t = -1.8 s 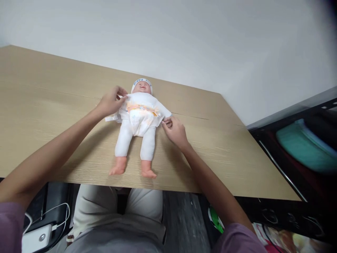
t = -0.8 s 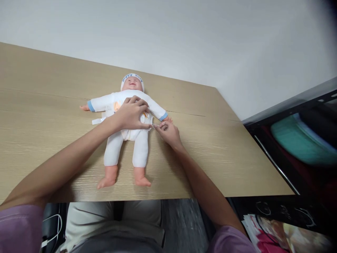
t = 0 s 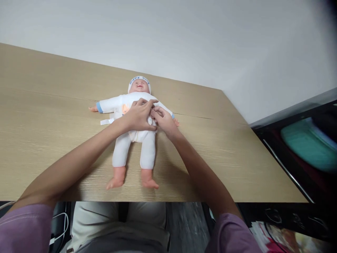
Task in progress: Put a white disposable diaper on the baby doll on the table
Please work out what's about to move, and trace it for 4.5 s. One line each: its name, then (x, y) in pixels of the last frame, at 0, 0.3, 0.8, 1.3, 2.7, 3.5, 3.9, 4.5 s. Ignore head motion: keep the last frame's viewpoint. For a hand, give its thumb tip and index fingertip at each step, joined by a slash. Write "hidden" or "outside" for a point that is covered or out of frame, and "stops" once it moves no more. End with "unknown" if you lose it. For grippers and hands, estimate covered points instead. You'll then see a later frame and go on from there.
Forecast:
white disposable diaper: (136, 129) (136, 130) (137, 123) (133, 127) (134, 126) (135, 125) (137, 122) (138, 120)
left hand: (154, 128)/(158, 104) (153, 128)/(160, 102) (117, 113)/(118, 107) (113, 122)/(105, 124) (129, 106)/(125, 105) (127, 99)/(122, 102) (131, 133)/(128, 136) (135, 138)/(126, 138)
right hand: (148, 108)/(151, 115) (152, 125)/(146, 115) (161, 123)/(150, 114) (122, 112)/(123, 105) (132, 110)/(125, 99) (139, 108)/(128, 97) (137, 150)/(131, 149) (138, 140)/(141, 141)

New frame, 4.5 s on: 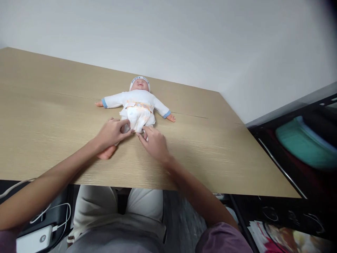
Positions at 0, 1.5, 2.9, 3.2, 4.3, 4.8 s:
left hand: (135, 131)/(127, 131) (132, 126)/(131, 126) (134, 120)/(130, 125) (133, 120)/(130, 124) (116, 109)/(117, 114) (121, 103)/(116, 98)
right hand: (138, 133)/(140, 135) (136, 134)/(140, 128) (142, 126)/(145, 130) (143, 125)/(146, 129) (160, 117)/(160, 121) (156, 108)/(160, 103)

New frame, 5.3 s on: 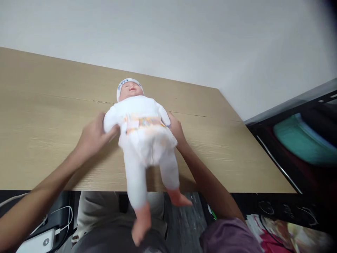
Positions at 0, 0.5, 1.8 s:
baby doll in white outfit: (143, 134) outside outside
white disposable diaper: (148, 139) outside outside
left hand: (118, 128)/(108, 127) outside outside
right hand: (157, 119)/(157, 117) (152, 224)/(143, 204) (141, 241)/(136, 231)

